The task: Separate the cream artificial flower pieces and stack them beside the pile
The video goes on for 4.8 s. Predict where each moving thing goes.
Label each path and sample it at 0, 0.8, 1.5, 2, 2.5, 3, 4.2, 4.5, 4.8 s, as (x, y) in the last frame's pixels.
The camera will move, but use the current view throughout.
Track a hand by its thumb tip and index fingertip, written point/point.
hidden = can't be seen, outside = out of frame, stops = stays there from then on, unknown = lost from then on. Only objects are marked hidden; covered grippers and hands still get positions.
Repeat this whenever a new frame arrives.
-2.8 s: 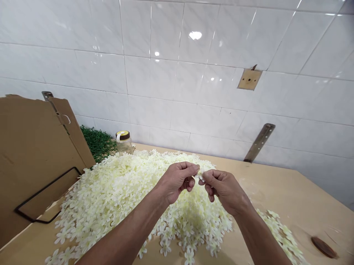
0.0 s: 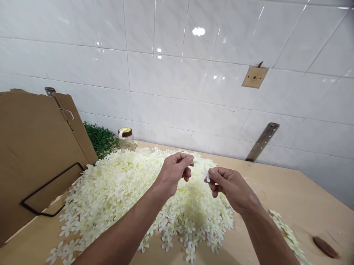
cream artificial flower stack: (208, 177) (203, 171) (205, 175) (209, 177) (211, 176) (206, 174) (208, 175) stops
left hand: (196, 158)/(192, 163) (202, 167)/(203, 171) (207, 167)/(205, 173) (202, 162)/(199, 167) (198, 159)/(195, 164) (198, 158)/(194, 164) (204, 163)/(202, 170) (210, 169)/(204, 179) (199, 160)/(195, 169)
right hand: (210, 171)/(210, 184) (205, 171)/(203, 176) (207, 172)/(210, 184) (211, 172)/(213, 185) (212, 171)/(216, 184) (210, 171)/(207, 183) (210, 170)/(213, 184) stops

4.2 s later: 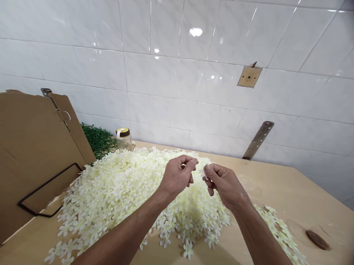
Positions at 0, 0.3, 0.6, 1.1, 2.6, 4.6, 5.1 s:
left hand: (199, 161)/(198, 167) (205, 166)/(200, 176) (194, 157)/(191, 167) (193, 157)/(190, 166) (202, 164)/(199, 172) (205, 178)/(199, 188) (205, 176)/(197, 185)
right hand: (205, 167)/(208, 181) (206, 167)/(209, 181) (207, 168)/(210, 182) (210, 163)/(212, 179) (208, 164)/(206, 177) (235, 172)/(235, 168) unknown

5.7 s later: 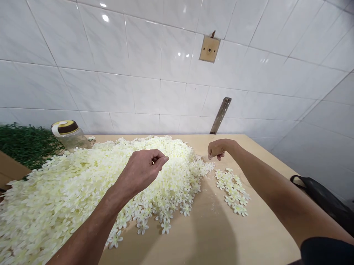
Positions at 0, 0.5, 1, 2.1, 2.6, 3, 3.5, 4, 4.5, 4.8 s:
cream artificial flower stack: hidden hidden hidden (223, 173) (202, 168) (177, 174) (171, 155) (169, 148) (157, 146) (160, 145)
left hand: (169, 158)/(163, 170) (168, 158)/(162, 169) (221, 227)/(221, 237) (212, 225)/(211, 234) (198, 178)/(199, 190) (177, 172)/(177, 181) (172, 155)/(170, 166) (162, 139)/(161, 150) (158, 137)/(157, 147) (157, 134)/(159, 145)

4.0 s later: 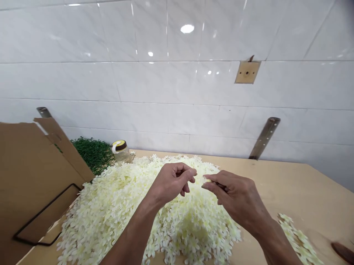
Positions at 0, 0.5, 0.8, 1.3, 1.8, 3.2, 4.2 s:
cream artificial flower stack: (205, 181) (192, 176) (195, 176) (199, 175) (207, 169) (215, 173) (209, 172)
left hand: (198, 172)/(196, 182) (194, 169)/(192, 177) (194, 166)/(194, 176) (192, 168)/(197, 177) (190, 167)/(192, 173) (194, 172)/(197, 178) (198, 173)/(199, 180)
right hand: (207, 182)/(204, 181) (199, 178)/(192, 173) (198, 184)/(194, 168) (199, 180)/(196, 165) (210, 170)/(206, 173) (219, 170)/(215, 173) (208, 175)/(206, 167)

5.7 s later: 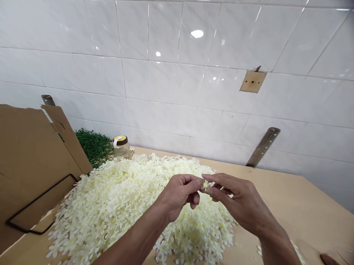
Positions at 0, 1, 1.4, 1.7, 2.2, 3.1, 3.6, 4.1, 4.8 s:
cream artificial flower stack: (206, 185) (206, 181) (205, 186) (202, 179) (199, 177) (218, 175) (219, 177) (192, 180) (200, 181)
left hand: (206, 180)/(202, 191) (202, 175)/(200, 189) (208, 181)/(204, 196) (204, 177)/(203, 186) (199, 172)/(198, 186) (184, 167)/(184, 174) (186, 170)/(187, 178) (192, 175)/(192, 182) (201, 183)/(199, 188)
right hand: (210, 189)/(203, 179) (212, 187)/(207, 172) (207, 190)/(203, 183) (206, 182)/(201, 184) (202, 182)/(199, 177) (224, 175)/(217, 174) (218, 177)/(218, 186) (197, 183)/(189, 179) (198, 181)/(191, 179)

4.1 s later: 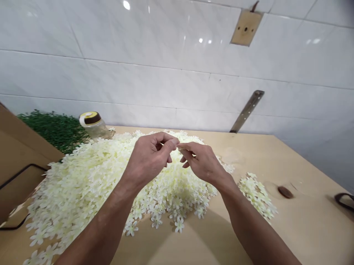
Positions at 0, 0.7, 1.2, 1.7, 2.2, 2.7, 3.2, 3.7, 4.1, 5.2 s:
cream artificial flower stack: (179, 148) (187, 148) (191, 160) (183, 189) (185, 189) (182, 188) (179, 189) (179, 190) (180, 191) (189, 184)
left hand: (178, 142)/(178, 149) (188, 148)/(185, 154) (183, 159)/(180, 163) (178, 185)/(178, 187) (184, 192)/(184, 193) (180, 188)/(178, 194) stops
right hand: (184, 151)/(176, 149) (185, 149)/(178, 148) (191, 164)/(190, 158) (187, 194)/(187, 187) (187, 196)/(186, 188) (185, 194)/(185, 187) (186, 193)/(183, 188) (187, 195)/(181, 187) (186, 193)/(181, 190) (193, 182)/(190, 191)

